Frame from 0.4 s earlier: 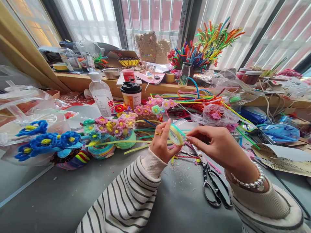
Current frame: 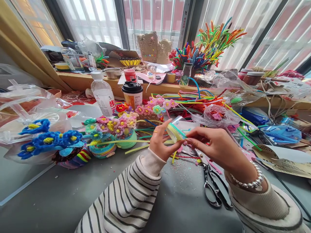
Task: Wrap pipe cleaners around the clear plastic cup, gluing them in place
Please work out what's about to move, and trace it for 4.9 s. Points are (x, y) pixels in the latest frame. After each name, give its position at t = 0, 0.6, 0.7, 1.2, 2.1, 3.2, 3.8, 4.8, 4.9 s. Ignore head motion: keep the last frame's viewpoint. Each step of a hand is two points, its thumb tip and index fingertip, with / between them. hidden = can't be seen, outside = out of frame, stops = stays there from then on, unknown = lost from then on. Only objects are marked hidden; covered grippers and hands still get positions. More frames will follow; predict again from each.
clear plastic cup with blue print: (178, 129) (178, 128) (178, 128) (175, 128) (173, 126) (182, 137) (183, 139) (172, 127) (173, 128)
teal pipe cleaner: (179, 132) (177, 132) (177, 132) (175, 133) (172, 135) (178, 142) (178, 144) (170, 131) (171, 132)
left hand: (184, 141)/(171, 120) (178, 133)/(170, 123) (178, 133)/(171, 123) (174, 129)/(171, 125) (161, 123)/(170, 122) (171, 127)/(186, 138) (174, 129)/(186, 139) (175, 133)/(163, 125) (176, 134)/(165, 125)
right hand: (187, 141)/(185, 143) (185, 142)/(183, 144) (184, 142)/(183, 144) (180, 143)/(182, 147) (180, 142)/(180, 147) (182, 154)/(185, 145) (182, 152)/(186, 154) (180, 142)/(181, 130) (178, 143)/(181, 135)

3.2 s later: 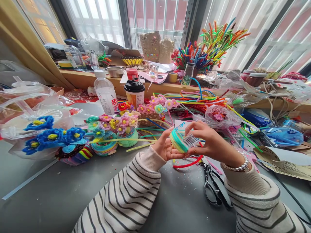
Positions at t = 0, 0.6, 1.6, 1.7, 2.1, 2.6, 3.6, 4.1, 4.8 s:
clear plastic cup with blue print: (184, 137) (184, 139) (173, 127) (175, 128) (177, 126) (175, 124) (158, 115) (166, 117) (174, 119)
teal pipe cleaner: (179, 142) (180, 143) (172, 131) (173, 131) (177, 128) (179, 123) (192, 128) stops
pink hot glue gun: (251, 159) (251, 159) (251, 159) (251, 159) (251, 159) (251, 159) (251, 159) (247, 157) (244, 153)
left hand: (173, 127)/(187, 138) (175, 129)/(188, 139) (176, 133)/(165, 124) (178, 133)/(167, 124) (174, 130)/(170, 122) (175, 129)/(167, 119) (163, 123)/(145, 110) (167, 124)/(161, 113) (173, 127)/(169, 119)
right hand: (184, 153)/(186, 144) (183, 152)/(187, 153) (182, 141)/(183, 130) (179, 142)/(182, 134) (184, 136)/(186, 134) (189, 129)/(185, 125) (244, 141)/(239, 141) (240, 170)/(250, 166) (240, 157)/(244, 163)

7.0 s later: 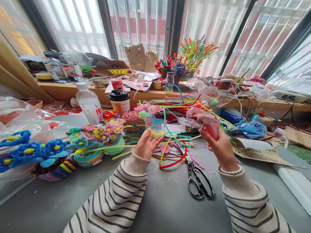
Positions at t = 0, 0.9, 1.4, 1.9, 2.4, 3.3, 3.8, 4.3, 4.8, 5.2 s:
clear plastic cup with blue print: (155, 127) (161, 132) (162, 132) (161, 131) (161, 131) (160, 130) stops
pink hot glue gun: (209, 124) (200, 136) stops
left hand: (152, 129)/(153, 128) (161, 140)/(160, 135) (162, 140)/(160, 136) (162, 139)/(161, 135) (161, 139)/(160, 136) (159, 137)/(160, 135) (158, 137)/(159, 135) stops
right hand: (202, 130)/(206, 132) (193, 145)/(200, 140) (193, 145)/(200, 137) (193, 145)/(199, 139) (193, 145)/(199, 140) (195, 144)/(200, 143) (196, 144)/(201, 141) (197, 144)/(201, 142) (197, 144)/(202, 141) (198, 143)/(202, 139)

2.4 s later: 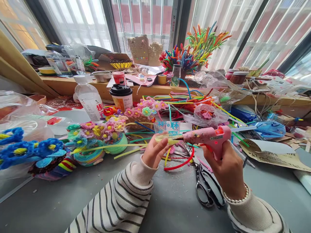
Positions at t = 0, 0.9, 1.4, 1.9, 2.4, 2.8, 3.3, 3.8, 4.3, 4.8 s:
pink hot glue gun: (211, 137) (212, 136) (213, 136) (214, 136) (215, 135) (215, 135) (215, 135) (216, 135) (217, 135) (219, 134)
left hand: (167, 139)/(165, 135) (165, 137)/(165, 134) (164, 137)/(165, 134) (163, 137)/(164, 134) (162, 136)/(164, 134) (162, 136)/(164, 134) (162, 136)/(164, 134) (160, 136)/(163, 134) stops
right hand: (204, 147)/(211, 141) (206, 146)/(211, 145) (208, 146)/(212, 142) (208, 146)/(213, 144) (209, 145)/(214, 143) (210, 145)/(214, 140) (211, 145)/(213, 143) (212, 145)/(215, 144) (213, 145)/(216, 145) (213, 146)/(217, 141)

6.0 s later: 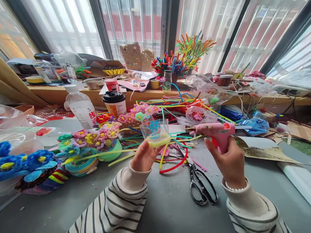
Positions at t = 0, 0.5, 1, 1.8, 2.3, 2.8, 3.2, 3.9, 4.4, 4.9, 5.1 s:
clear plastic cup with blue print: (156, 133) (146, 125) (142, 124) (151, 134) (152, 134) (162, 141) (163, 140) (166, 136) (168, 138) (168, 141) (169, 141)
teal pipe cleaner: (169, 134) (169, 134) (169, 134) (210, 107) (239, 163) (187, 145) (178, 150) (183, 150) (177, 151) (174, 153) (174, 153)
pink hot glue gun: (217, 133) (239, 157) (234, 159) stops
left hand: (146, 140)/(157, 130) (136, 133)/(149, 127) (135, 132)/(143, 123) (137, 143)/(157, 133) (135, 140)/(154, 129) (147, 147)/(164, 140) (147, 147)/(161, 140) (156, 138)/(160, 137) (157, 136)/(156, 137) stops
right hand: (206, 141)/(217, 145) (234, 161)/(241, 165) (205, 136)/(203, 139) (198, 110)/(191, 116) (236, 156)/(227, 156) (239, 171)/(246, 157) (173, 149)/(170, 147) (190, 155)/(186, 152) (184, 157)/(180, 153) (182, 159)/(176, 154) (181, 160)/(175, 154)

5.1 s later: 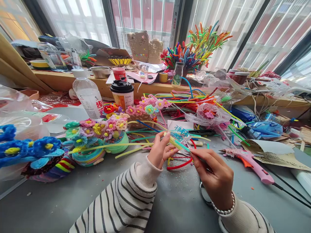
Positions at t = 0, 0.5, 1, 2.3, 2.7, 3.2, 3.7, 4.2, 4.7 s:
left hand: (170, 132)/(167, 134) (172, 134)/(168, 134) (173, 136)/(168, 133) (177, 144)/(169, 133) (177, 142)/(170, 133) (175, 141)/(170, 134) (173, 141)/(174, 137) stops

